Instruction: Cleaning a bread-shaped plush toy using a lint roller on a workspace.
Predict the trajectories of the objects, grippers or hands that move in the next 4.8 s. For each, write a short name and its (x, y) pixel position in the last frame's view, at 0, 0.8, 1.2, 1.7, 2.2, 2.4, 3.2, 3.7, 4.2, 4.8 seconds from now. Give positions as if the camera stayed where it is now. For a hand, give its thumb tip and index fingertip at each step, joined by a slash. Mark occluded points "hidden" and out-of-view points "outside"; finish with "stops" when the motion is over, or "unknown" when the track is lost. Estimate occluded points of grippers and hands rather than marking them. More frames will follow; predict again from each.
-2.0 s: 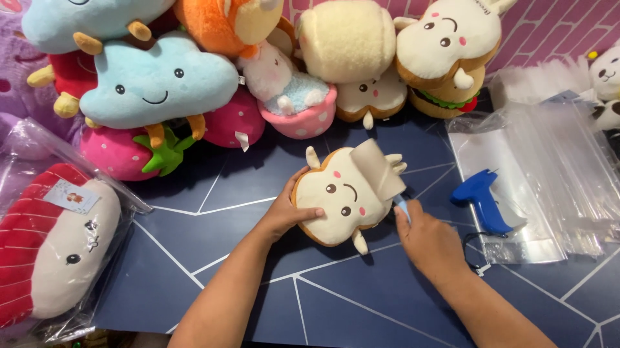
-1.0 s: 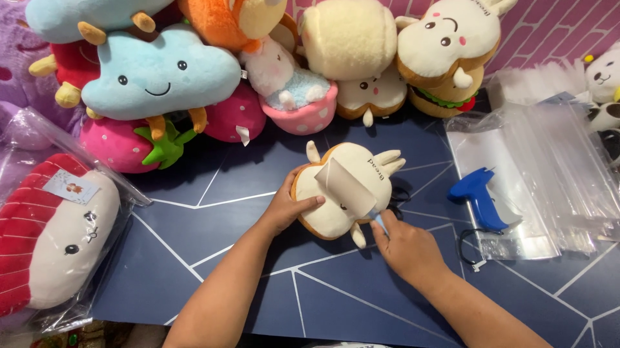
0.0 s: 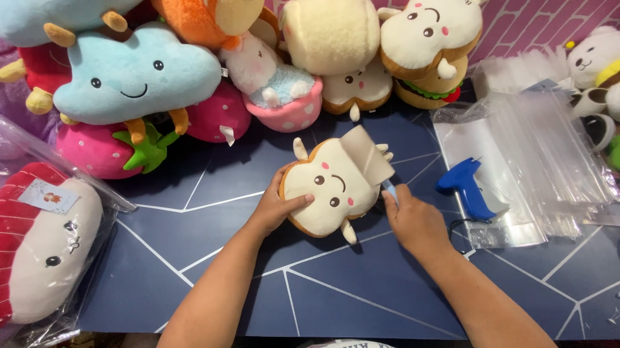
bread-slice plush toy: (327, 189) (327, 188) (327, 188) (325, 187) (325, 186) (326, 186) (325, 172) (354, 197) (341, 202) (331, 180)
lint roller with light blue handle: (371, 162) (350, 177) (344, 184) (346, 184) (364, 173) (367, 169) (400, 142) (402, 150) (405, 137) (337, 194)
left hand: (313, 198)/(297, 161) (312, 197)/(295, 162) (313, 195)/(296, 161) (308, 190)/(294, 162) (306, 190)/(293, 162) (306, 190)/(293, 162) (318, 208)/(284, 161) (354, 256)/(364, 226) (309, 199)/(305, 170) (311, 200)/(290, 159)
right hand: (385, 195)/(399, 204) (368, 210)/(385, 214) (365, 219)/(381, 221) (369, 217)/(383, 223) (379, 205)/(394, 210) (382, 202)/(396, 211) (402, 175)/(397, 195) (395, 181)/(393, 185) (384, 198)/(394, 181) (367, 217)/(372, 203)

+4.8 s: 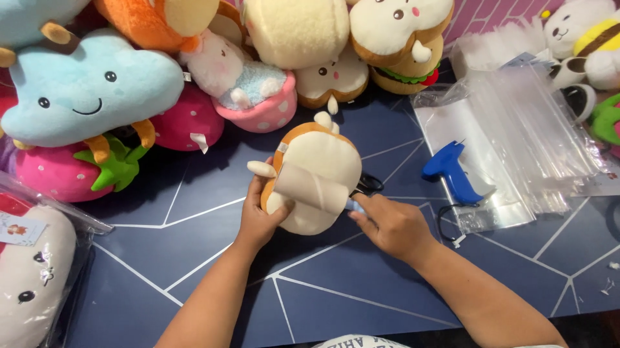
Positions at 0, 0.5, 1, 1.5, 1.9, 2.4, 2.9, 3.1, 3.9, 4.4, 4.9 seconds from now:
bread-slice plush toy: (312, 178) (312, 173) (329, 186) (320, 178) (302, 171) (303, 172) (305, 172) (304, 174) stops
lint roller with light blue handle: (319, 191) (316, 193) (439, 143) (319, 194) (328, 175) (362, 137) (327, 177) (376, 128) (374, 129) (317, 226) (357, 148)
left hand: (293, 201)/(268, 159) (294, 204)/(267, 159) (323, 225)/(299, 175) (312, 221)/(285, 178) (282, 182)/(262, 161) (279, 182)/(266, 164) (277, 185)/(267, 164) stops
right hand: (352, 213)/(356, 198) (350, 212)/(354, 197) (390, 196)/(406, 198) (353, 208)/(357, 194) (353, 199)/(357, 186) (381, 174)/(390, 169) (355, 196)/(360, 186) (389, 164)/(400, 161) (386, 165)/(396, 162) (351, 225)/(349, 211) (379, 177)/(384, 172)

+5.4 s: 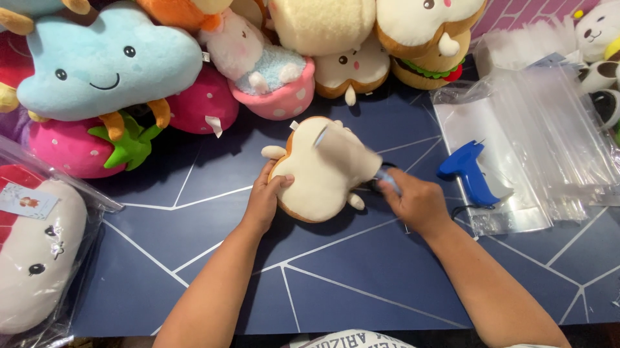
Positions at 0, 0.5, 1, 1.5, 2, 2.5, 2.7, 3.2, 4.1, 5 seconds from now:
bread-slice plush toy: (317, 170) (320, 168) (317, 171) (319, 170) (320, 167) (309, 162) (309, 157) (308, 158) (333, 160) (331, 176)
lint roller with light blue handle: (354, 158) (333, 221) (370, 153) (383, 133) (325, 222) (361, 165) (334, 200) (383, 146) (340, 186) (415, 122)
left hand: (289, 177)/(283, 156) (289, 179)/(285, 156) (289, 177)/(284, 156) (289, 178)/(284, 157) (289, 179)/(283, 156) (277, 166)/(280, 152) (272, 158)/(282, 150) (276, 171)/(272, 144) (313, 206)/(288, 155) (292, 194)/(280, 175)
right hand: (381, 185)/(387, 175) (367, 223)/(367, 207) (393, 183)/(396, 171) (400, 165)/(411, 163) (359, 222)/(365, 207) (388, 187)/(390, 176) (369, 213)/(374, 202) (403, 181)/(405, 174) (370, 200)/(374, 191) (369, 185)/(392, 164)

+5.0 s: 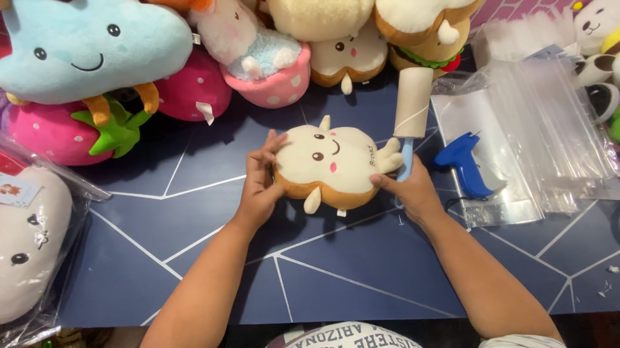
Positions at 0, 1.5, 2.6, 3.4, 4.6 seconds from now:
bread-slice plush toy: (325, 166) (324, 166) (306, 158) (301, 155) (315, 169)
lint roller with light blue handle: (412, 112) (335, 181) (336, 164) (328, 195) (352, 149)
left hand: (286, 184)/(274, 164) (311, 206)/(278, 137) (282, 171)/(261, 136) (272, 166)/(255, 136) (294, 191)/(270, 133)
right hand: (365, 175)/(387, 154) (359, 198)/(369, 187) (365, 185)/(373, 182) (357, 200)/(369, 200) (377, 179)/(384, 178)

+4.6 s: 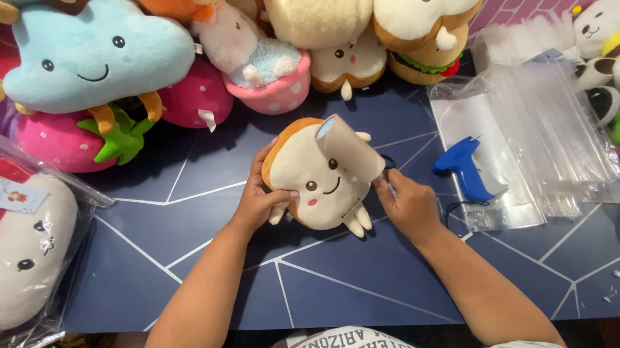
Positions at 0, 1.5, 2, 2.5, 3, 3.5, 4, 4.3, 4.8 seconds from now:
bread-slice plush toy: (317, 175) (308, 165) (298, 160) (299, 170) (318, 186) (319, 186) (308, 177) (302, 174) (296, 173)
lint roller with light blue handle: (354, 155) (321, 209) (330, 195) (347, 166) (359, 153) (340, 179) (319, 209) (343, 171) (345, 170)
left hand: (295, 197)/(272, 140) (260, 159)/(260, 137) (249, 154)/(249, 133) (249, 160)/(251, 137) (275, 180)/(275, 148) (278, 177)/(281, 146) (256, 162)/(261, 143) (255, 159)/(258, 138) (249, 160)/(252, 139)
right hand: (378, 184)/(385, 184) (354, 215)/(366, 211) (359, 203)/(372, 204) (374, 188)/(381, 191) (386, 182)/(387, 189) (369, 202)/(374, 194) (350, 217)/(360, 210) (371, 189)/(383, 193) (372, 190)/(386, 196)

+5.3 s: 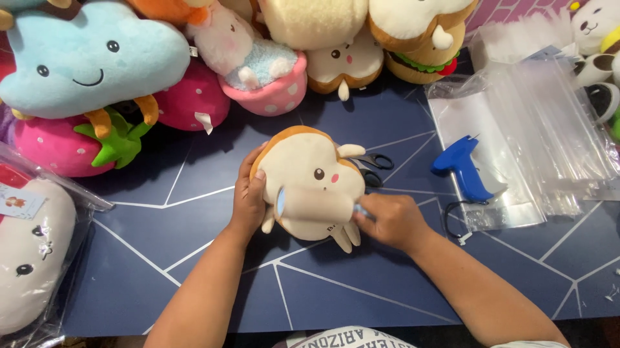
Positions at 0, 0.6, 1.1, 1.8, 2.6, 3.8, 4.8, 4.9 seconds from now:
bread-slice plush toy: (309, 182) (311, 187) (304, 181) (289, 167) (308, 179) (313, 187) stops
lint roller with light blue handle: (323, 206) (332, 178) (339, 168) (314, 209) (328, 190) (350, 166) (320, 206) (334, 185)
left hand: (259, 171)/(263, 145) (268, 178)/(271, 148) (254, 167)/(259, 144) (237, 157)/(242, 138) (259, 173)/(261, 144) (268, 189)/(272, 155) stops
right hand: (351, 212)/(363, 211) (362, 203)/(372, 200) (366, 191)/(378, 200) (345, 217)/(364, 221) (354, 208)/(364, 204) (373, 189)/(379, 198) (344, 216)/(355, 212) (361, 204)/(368, 202)

